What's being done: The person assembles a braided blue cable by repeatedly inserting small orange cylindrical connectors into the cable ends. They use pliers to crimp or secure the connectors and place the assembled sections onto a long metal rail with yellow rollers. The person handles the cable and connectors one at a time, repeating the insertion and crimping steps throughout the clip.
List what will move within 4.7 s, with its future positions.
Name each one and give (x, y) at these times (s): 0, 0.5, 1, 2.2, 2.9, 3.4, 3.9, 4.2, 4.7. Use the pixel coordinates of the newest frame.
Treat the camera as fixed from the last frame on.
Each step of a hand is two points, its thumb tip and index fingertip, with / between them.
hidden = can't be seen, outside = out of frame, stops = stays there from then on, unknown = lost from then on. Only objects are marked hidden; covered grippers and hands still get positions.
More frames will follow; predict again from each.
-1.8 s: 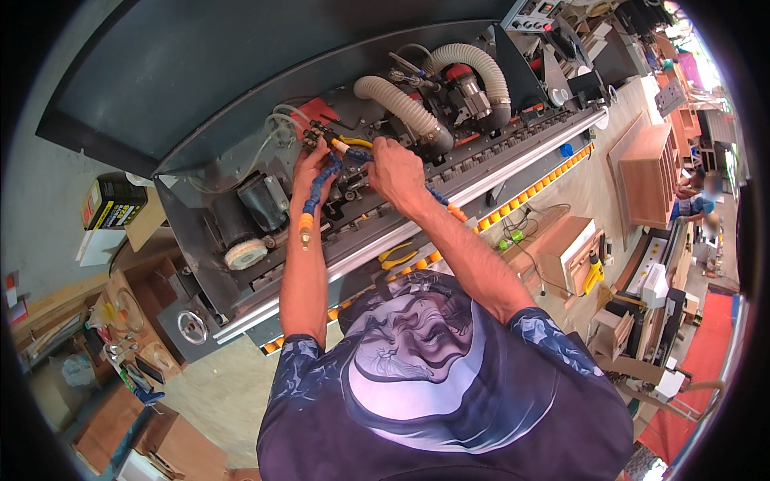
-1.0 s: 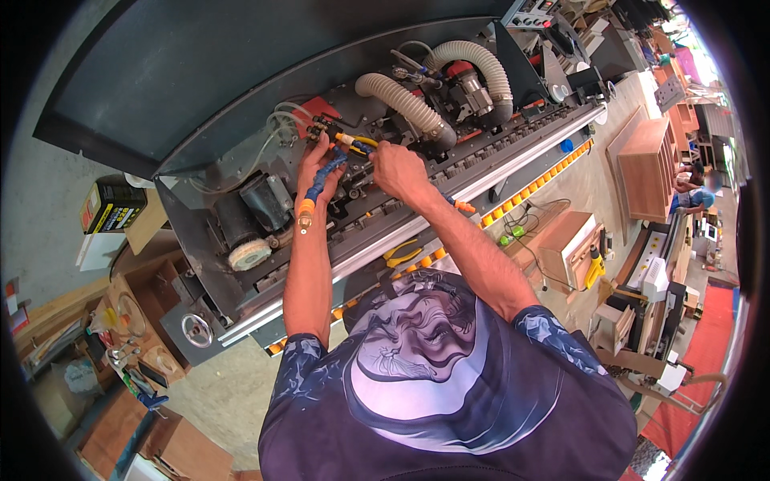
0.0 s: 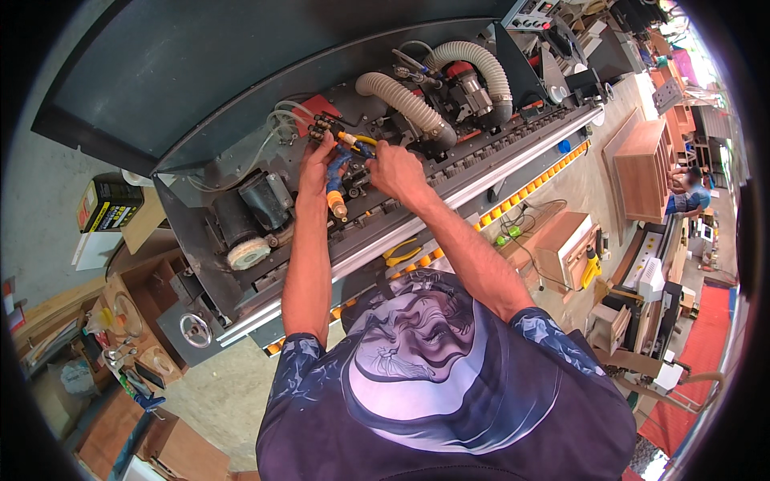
blue segmented hose with orange collar and brass nozzle: (333, 180) (329, 184) (336, 182) (315, 177) (326, 181) (319, 182) (310, 183) (304, 180) (325, 175)

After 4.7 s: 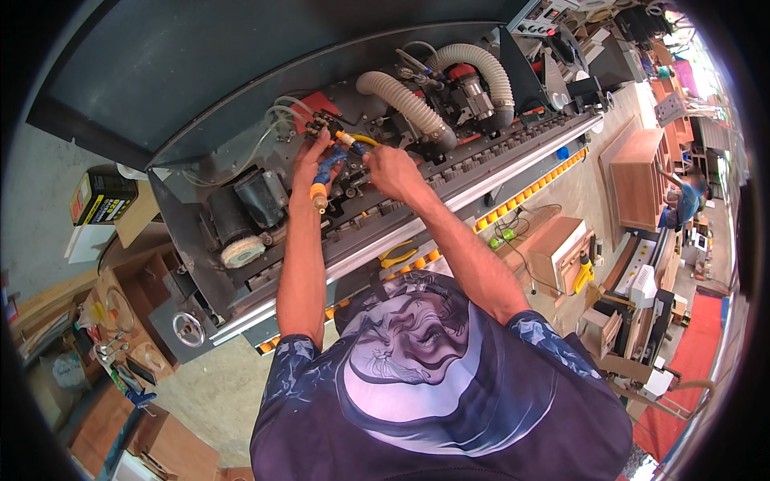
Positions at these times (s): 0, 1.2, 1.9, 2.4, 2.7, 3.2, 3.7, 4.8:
blue segmented hose with orange collar and brass nozzle: (322, 174) (322, 177) (343, 176) (325, 173) (325, 171) (341, 173) (303, 169) (304, 171)
thin blue segmented hose with orange tip: (392, 172) (403, 163) (393, 176) (401, 169) (382, 195) (402, 173) (389, 175) (393, 178)
right hand: (364, 157)/(375, 164) (368, 155)/(384, 148) (368, 165)/(384, 159) (367, 156)/(386, 150) (358, 169)/(365, 182) (370, 159)/(386, 158) (361, 166)/(377, 171) (363, 165)/(381, 157)

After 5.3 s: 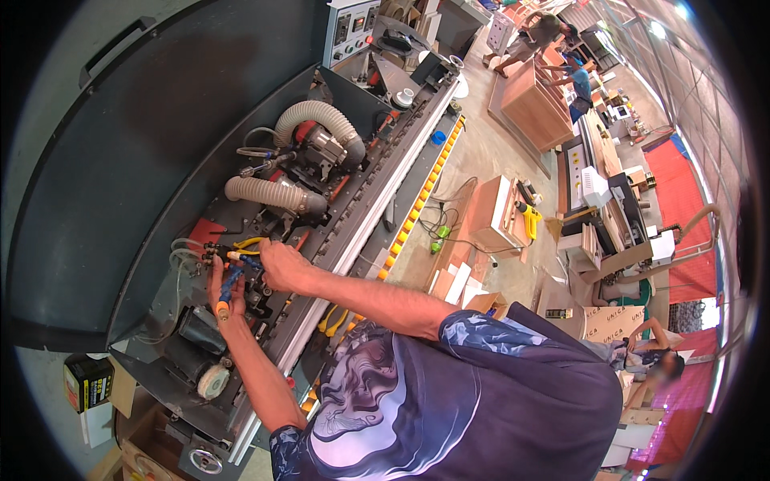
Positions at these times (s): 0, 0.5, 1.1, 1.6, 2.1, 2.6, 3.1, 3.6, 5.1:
blue segmented hose with orange collar and brass nozzle: (226, 290) (230, 291) (233, 297) (239, 295) (233, 300) (239, 296) (229, 307) (228, 321) (285, 283)
thin blue segmented hose with orange tip: (289, 267) (294, 256) (289, 283) (293, 258) (293, 260) (292, 284) (286, 295) (282, 307) (294, 305)
right hand: (259, 270)/(269, 256) (268, 264)/(277, 258) (256, 273)/(277, 279) (265, 264)/(277, 257) (267, 263)/(280, 255) (262, 282)/(277, 270) (253, 270)/(274, 277) (250, 245)/(249, 238) (235, 262)/(234, 255)

